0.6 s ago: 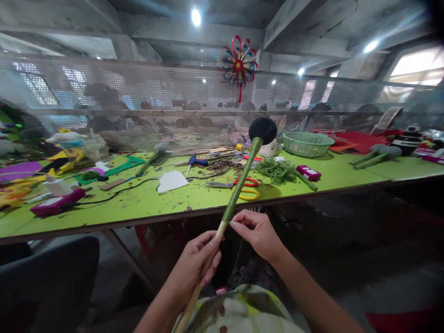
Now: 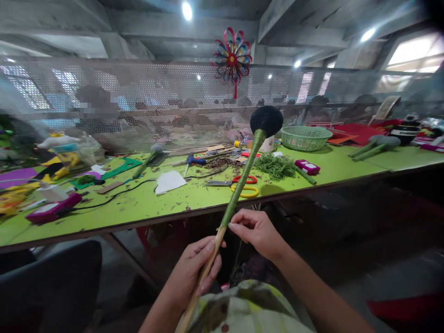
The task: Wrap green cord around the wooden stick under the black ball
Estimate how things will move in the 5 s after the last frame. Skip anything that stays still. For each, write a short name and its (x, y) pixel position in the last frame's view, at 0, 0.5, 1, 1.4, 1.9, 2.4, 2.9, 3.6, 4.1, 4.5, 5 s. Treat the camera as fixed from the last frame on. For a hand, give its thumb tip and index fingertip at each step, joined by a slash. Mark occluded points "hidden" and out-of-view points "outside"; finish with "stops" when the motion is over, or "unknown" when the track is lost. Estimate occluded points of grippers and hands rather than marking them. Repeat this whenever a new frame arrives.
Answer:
wooden stick with black ball and green wrapping: (232, 203) (230, 203) (231, 202) (234, 202) (240, 199) (246, 188) (246, 197) (245, 196) (245, 198) (248, 198) (245, 193)
left hand: (217, 241)/(226, 244) (221, 239)/(227, 241) (217, 240)/(228, 245) (223, 235)/(232, 240) (225, 241)/(230, 242) (222, 233)/(224, 241) (221, 236)/(226, 252) (224, 236)/(230, 244) (223, 237)/(231, 251) (223, 239)/(232, 252) (225, 237)/(227, 247)
right hand: (230, 226)/(233, 231) (230, 226)/(233, 228) (230, 226)/(225, 219) (231, 222)/(228, 223) (233, 223)/(228, 220) (231, 220)/(227, 215) (233, 223)/(229, 220) (236, 221)/(229, 216) (237, 224)/(229, 218) (238, 225)/(229, 215) (239, 225)/(240, 226)

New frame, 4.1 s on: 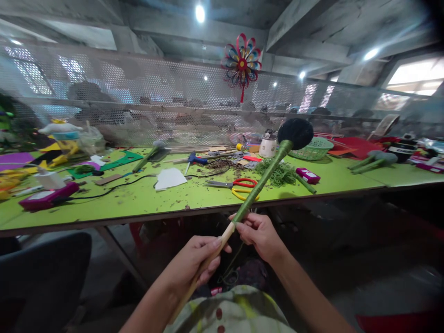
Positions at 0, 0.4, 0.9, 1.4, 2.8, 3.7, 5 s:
left hand: (223, 238)/(230, 253) (224, 240)/(231, 254) (225, 238)/(227, 249) (224, 240)/(226, 251) (226, 241)/(227, 241) (223, 239)/(225, 239) (227, 237)/(223, 233)
right hand: (238, 226)/(231, 220) (240, 228)/(231, 217) (241, 228)/(241, 229) (243, 226)/(242, 232) (241, 223)/(237, 219) (239, 227)/(235, 230) (238, 220)/(239, 226)

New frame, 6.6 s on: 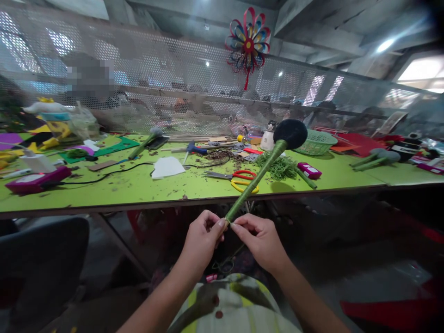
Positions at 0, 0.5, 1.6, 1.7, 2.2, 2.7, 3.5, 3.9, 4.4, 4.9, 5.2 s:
wooden stick with black ball and green wrapping: (244, 196) (240, 196) (244, 197) (247, 197) (259, 192) (254, 192) (251, 193) (251, 195) (247, 192) (252, 195) (255, 191)
left hand: (228, 218)/(221, 227) (226, 218)/(220, 227) (218, 233)/(217, 219) (223, 237)/(219, 222) (227, 235)/(228, 239) (224, 230)/(231, 253) (228, 236)/(229, 246) (229, 237)/(231, 250) (227, 232)/(233, 245) (225, 235)/(234, 254) (230, 233)/(230, 235)
right hand: (235, 226)/(234, 233) (235, 225)/(234, 231) (230, 228)/(224, 222) (232, 227)/(226, 224) (238, 222)/(232, 210) (238, 224)/(231, 213) (236, 222)/(227, 213) (238, 223)/(228, 215) (240, 223)/(229, 211) (240, 224)/(231, 217) (240, 216)/(233, 212)

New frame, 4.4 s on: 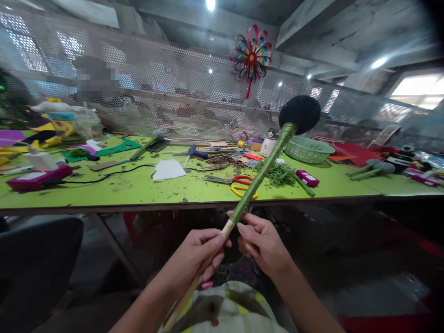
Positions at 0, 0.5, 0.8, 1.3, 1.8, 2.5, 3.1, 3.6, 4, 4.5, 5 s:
wooden stick with black ball and green wrapping: (248, 197) (253, 200) (255, 197) (258, 197) (262, 197) (259, 197) (255, 198) (251, 197) (250, 196) (247, 194) (245, 194)
green cord: (235, 261) (238, 257) (234, 251) (238, 257) (234, 258) (234, 255) (236, 257) (237, 258) (237, 257) (238, 255) (242, 250)
left hand: (227, 236)/(232, 249) (225, 238)/(233, 258) (229, 237)/(229, 240) (226, 236)/(231, 255) (225, 249)/(226, 248) (222, 243)/(225, 244) (223, 236)/(229, 259) (226, 235)/(232, 255) (226, 235)/(232, 254) (223, 233)/(230, 252) (222, 233)/(228, 252)
right hand: (240, 227)/(230, 215) (240, 228)/(232, 221) (240, 221)/(233, 217) (242, 226)/(233, 217) (242, 227)/(234, 218) (240, 223)/(232, 217) (241, 224)/(233, 218) (243, 222)/(235, 212) (243, 222)/(235, 210) (241, 220)/(233, 210) (241, 218)/(235, 210)

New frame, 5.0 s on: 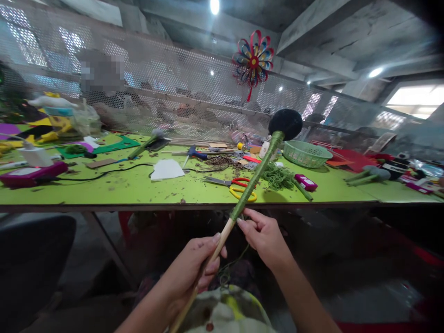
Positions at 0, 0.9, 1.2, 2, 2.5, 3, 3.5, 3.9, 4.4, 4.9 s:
wooden stick with black ball and green wrapping: (245, 197) (245, 198) (243, 196) (249, 198) (244, 197) (248, 201) (253, 206) (253, 208) (251, 207) (247, 202)
green cord: (241, 254) (232, 253) (235, 249) (238, 249) (239, 249) (237, 253) (240, 254) (241, 256) (239, 256) (237, 257)
left hand: (220, 236)/(226, 256) (225, 239)/(230, 249) (225, 243)/(227, 237) (228, 247)/(230, 242) (225, 247)/(225, 240) (230, 253)/(226, 257) (237, 235)/(239, 235) (233, 233)/(236, 239) (234, 231)/(232, 240) (231, 226)/(225, 235)
right hand: (240, 221)/(234, 213) (236, 221)/(230, 218) (237, 221)/(230, 217) (239, 219)/(230, 220) (238, 226)/(235, 226) (241, 216)/(233, 211) (246, 219)/(245, 225) (247, 221)/(246, 228) (245, 223)/(244, 231) (239, 229)/(233, 228)

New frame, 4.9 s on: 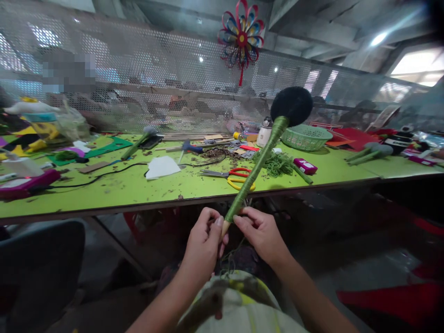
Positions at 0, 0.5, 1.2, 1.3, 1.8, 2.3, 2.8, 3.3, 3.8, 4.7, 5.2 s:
wooden stick with black ball and green wrapping: (243, 192) (246, 194) (250, 201) (249, 201) (235, 199) (238, 200) (238, 197) (243, 199) (235, 200) (236, 200) (234, 195)
green cord: (236, 248) (231, 250) (236, 244) (237, 245) (230, 232) (234, 231) (232, 234) (235, 233) (230, 233) (237, 239) (234, 236)
left hand: (227, 219)/(223, 227) (227, 221)/(223, 228) (232, 221)/(228, 231) (232, 221)/(228, 231) (226, 223)/(222, 227) (221, 223)/(225, 224) (236, 232)/(225, 232) (235, 231)/(226, 227) (232, 229)/(224, 228) (230, 227)/(224, 230) (219, 225)/(220, 226)
right hand: (236, 220)/(231, 219) (244, 231)/(237, 243) (246, 221)/(246, 235) (246, 221)/(247, 234) (247, 248)/(241, 262) (247, 248)/(244, 258) (243, 246)/(241, 260) (249, 233)/(248, 247) (238, 242)/(240, 255) (250, 217)/(248, 226) (248, 249)/(249, 257)

